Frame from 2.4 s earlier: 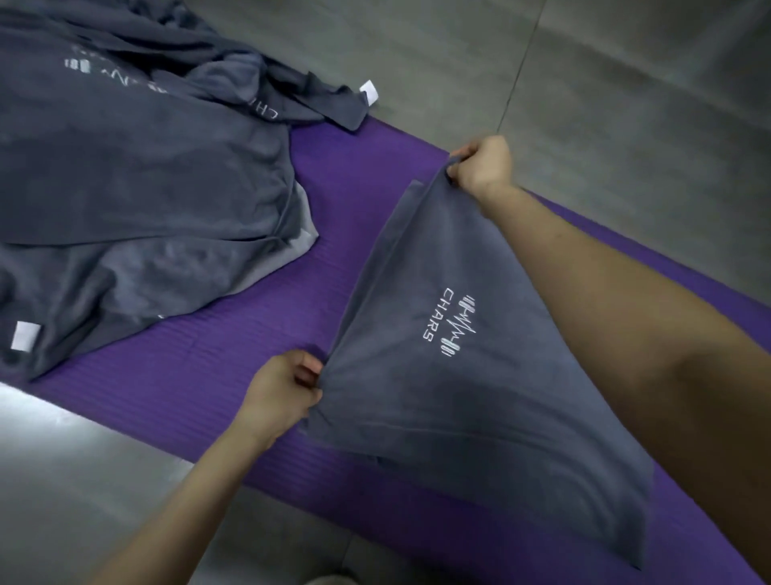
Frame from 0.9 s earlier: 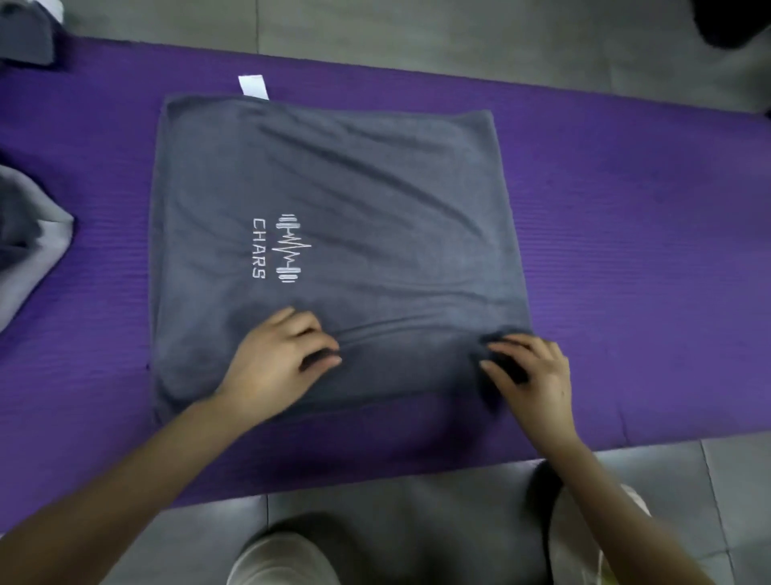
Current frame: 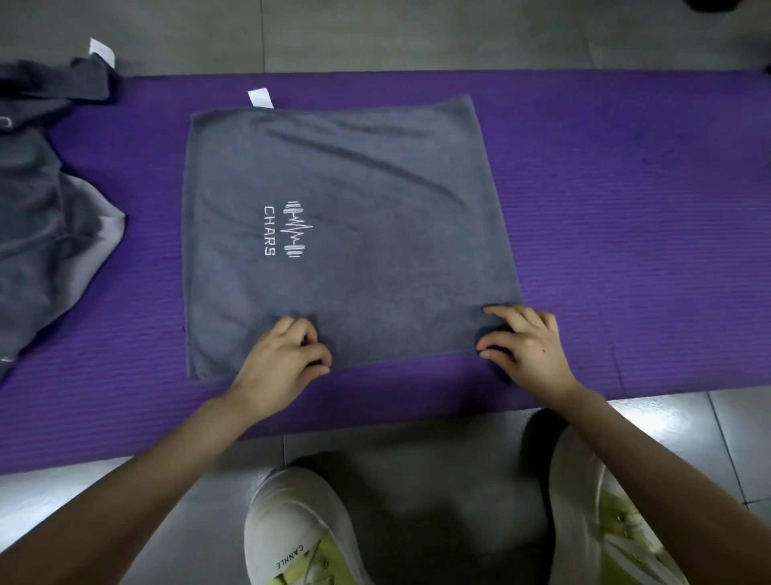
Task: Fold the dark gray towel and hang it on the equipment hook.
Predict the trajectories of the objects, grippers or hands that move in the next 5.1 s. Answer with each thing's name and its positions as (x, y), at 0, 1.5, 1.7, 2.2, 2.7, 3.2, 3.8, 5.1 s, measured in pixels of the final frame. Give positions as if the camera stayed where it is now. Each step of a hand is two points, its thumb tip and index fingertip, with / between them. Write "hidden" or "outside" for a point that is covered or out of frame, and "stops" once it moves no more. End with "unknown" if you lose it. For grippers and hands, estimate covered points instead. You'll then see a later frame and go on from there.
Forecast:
dark gray towel with white logo: (343, 241) (284, 246) (288, 247) (277, 240) (258, 246) (269, 247) (337, 277) (347, 284)
left hand: (328, 364)/(321, 366) (224, 286)/(227, 281) (243, 275)/(243, 273) (271, 295)/(260, 286) (203, 323)/(186, 319) (204, 347)/(185, 327) (213, 266)/(219, 243) (214, 254)/(211, 254)
right hand: (479, 347)/(480, 348) (278, 186)/(282, 192) (250, 142)/(275, 137) (277, 118)/(273, 116) (222, 152)/(214, 144) (329, 169)/(342, 169) (441, 294)/(445, 296) (444, 235)/(450, 234)

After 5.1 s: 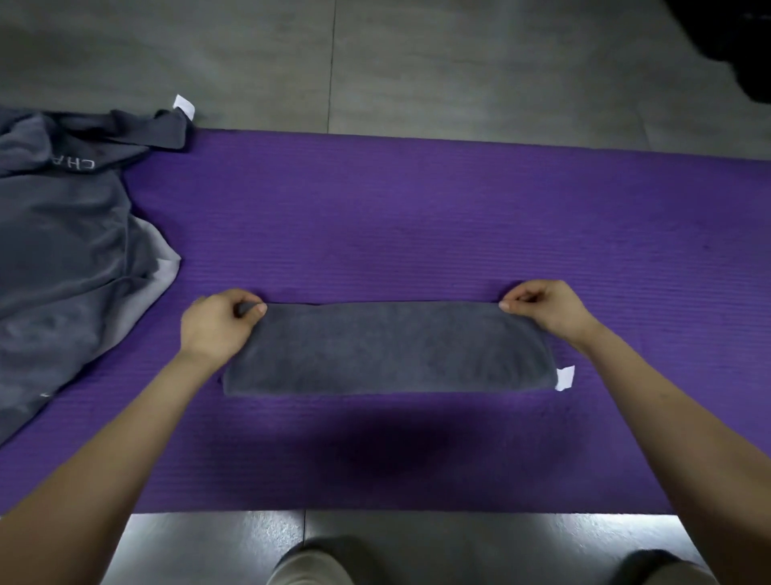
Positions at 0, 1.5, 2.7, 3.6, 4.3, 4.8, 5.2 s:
dark gray towel with white logo: (388, 347) (412, 344) hidden hidden hidden hidden hidden
left hand: (260, 304)/(257, 303) (411, 287)/(420, 281) unknown
right hand: (493, 307)/(499, 306) (467, 287)/(451, 294) unknown

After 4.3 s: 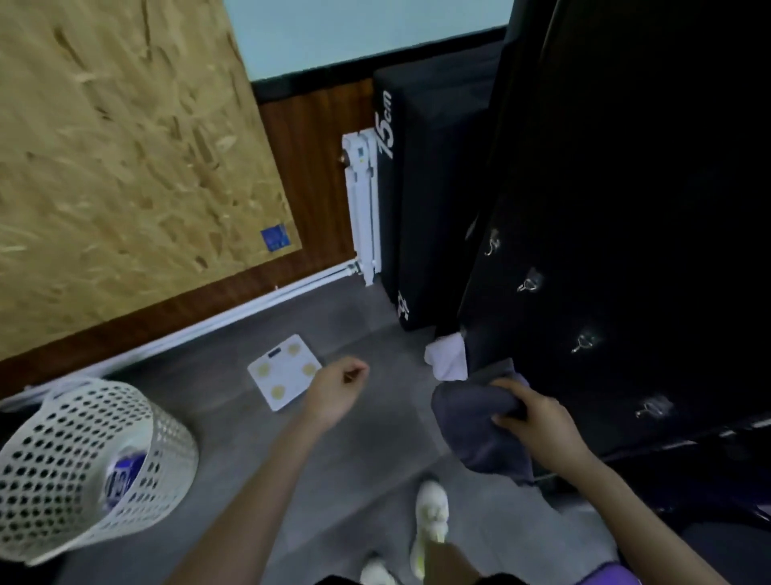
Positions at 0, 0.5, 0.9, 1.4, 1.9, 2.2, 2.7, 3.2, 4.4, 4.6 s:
dark gray towel with white logo: (479, 425) (465, 293) (463, 271) (471, 257) (475, 260) (472, 262) (476, 259) (474, 262) hidden hidden
left hand: (364, 370)/(370, 370) (443, 250)/(450, 241) (467, 249)/(483, 238) (484, 239)/(483, 234) (489, 245)/(483, 244) (490, 248)/(484, 247) (487, 243)/(486, 243) (479, 246)/(485, 250) outside outside
right hand: (499, 415)/(486, 383) (476, 289)/(483, 261) (476, 253)/(470, 243) (494, 261)/(488, 249) (489, 255)/(494, 257) (491, 259)/(494, 257) (484, 257)/(497, 257) (480, 258)/(494, 257) outside outside

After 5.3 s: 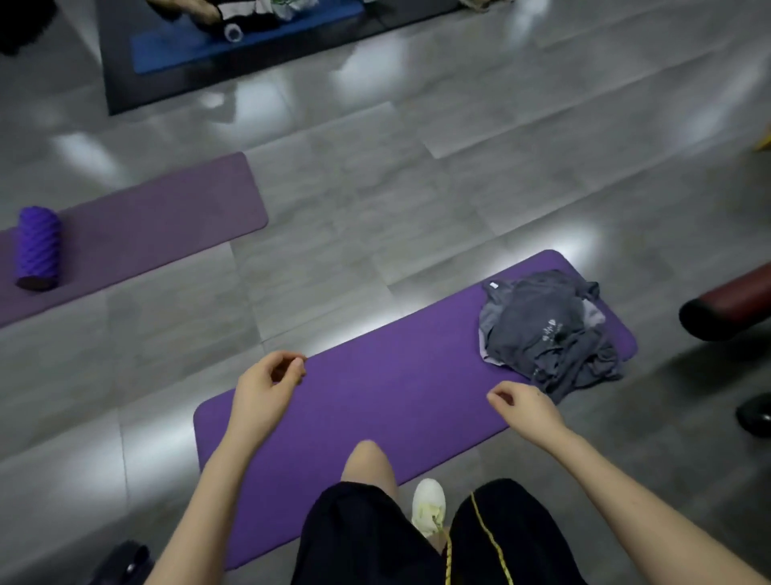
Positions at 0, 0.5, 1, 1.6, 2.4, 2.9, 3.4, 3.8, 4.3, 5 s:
dark gray towel with white logo: (535, 320) (535, 320) (535, 320) (535, 320) (535, 320) (535, 320) (519, 302) (486, 303) (404, 342) (418, 369)
left hand: (297, 362)/(307, 362) (346, 181)/(350, 184) (402, 71)/(403, 79) (495, 65)/(493, 72) (529, 244)/(530, 247) (530, 287)/(535, 287) (523, 294)/(528, 297) (484, 323)/(487, 321) (427, 372)/(427, 373) (442, 335)/(448, 339)
right hand: (489, 396)/(489, 401) (464, 261)/(461, 267) (445, 176)/(444, 186) (486, 178)/(480, 187) (504, 283)/(501, 285) (492, 322)/(498, 330) (501, 291)/(514, 308) (483, 314)/(490, 334) (372, 392)/(373, 399) (399, 370)/(403, 375)

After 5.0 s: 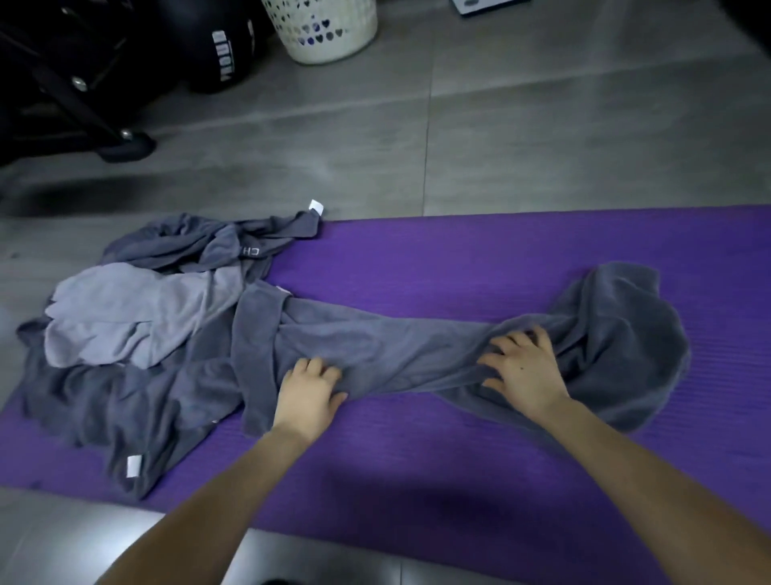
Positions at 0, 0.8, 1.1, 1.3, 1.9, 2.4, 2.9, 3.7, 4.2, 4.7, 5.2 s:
dark gray towel with white logo: (452, 356) (495, 334) (522, 308) (523, 193) (472, 236) (461, 349) (464, 348) (435, 330) (354, 321) (381, 381) (414, 372)
left hand: (338, 419)/(332, 396) (461, 272)/(446, 262) (449, 185)/(438, 177) outside (392, 238)/(419, 232) (348, 280)/(349, 281) (381, 259)/(374, 259) (397, 257)/(385, 222) (271, 259)/(253, 286) (289, 303)/(286, 296) (457, 270)/(452, 267)
right hand: (494, 399)/(491, 377) (499, 215)/(519, 212) (576, 138)/(578, 112) outside (575, 298)/(569, 283) (463, 311)/(473, 299) (402, 275)/(422, 254) (400, 199)/(400, 187) (326, 123)/(316, 98) (473, 285)/(478, 270) (571, 310)/(599, 299)

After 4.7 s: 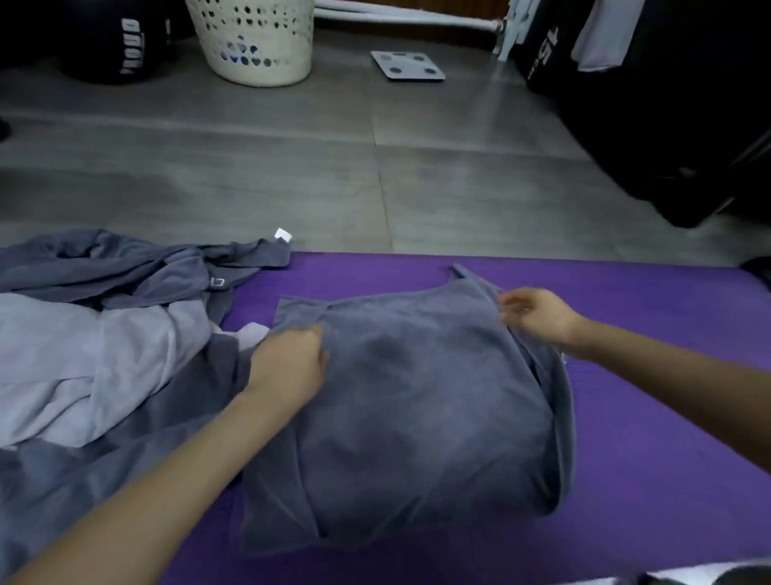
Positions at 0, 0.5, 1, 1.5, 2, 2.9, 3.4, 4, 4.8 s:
dark gray towel with white logo: (416, 416) (417, 403) (466, 398) (519, 392) (568, 372) (546, 358) (551, 377) (586, 387) (595, 381)
left hand: (325, 339)/(313, 332) (487, 306)/(478, 303) (560, 289)/(557, 291) (538, 308)/(534, 307) (624, 257)/(635, 256) (685, 384)/(663, 383) (741, 436)/(742, 427) (614, 323)/(599, 308) (647, 309)/(649, 296)
right hand: (500, 319)/(496, 306) (555, 339)/(566, 329) (677, 399)/(683, 401) (596, 328)/(598, 327) (721, 320)/(722, 326) (760, 390)/outside outside (722, 336)/(740, 326) (768, 337)/outside

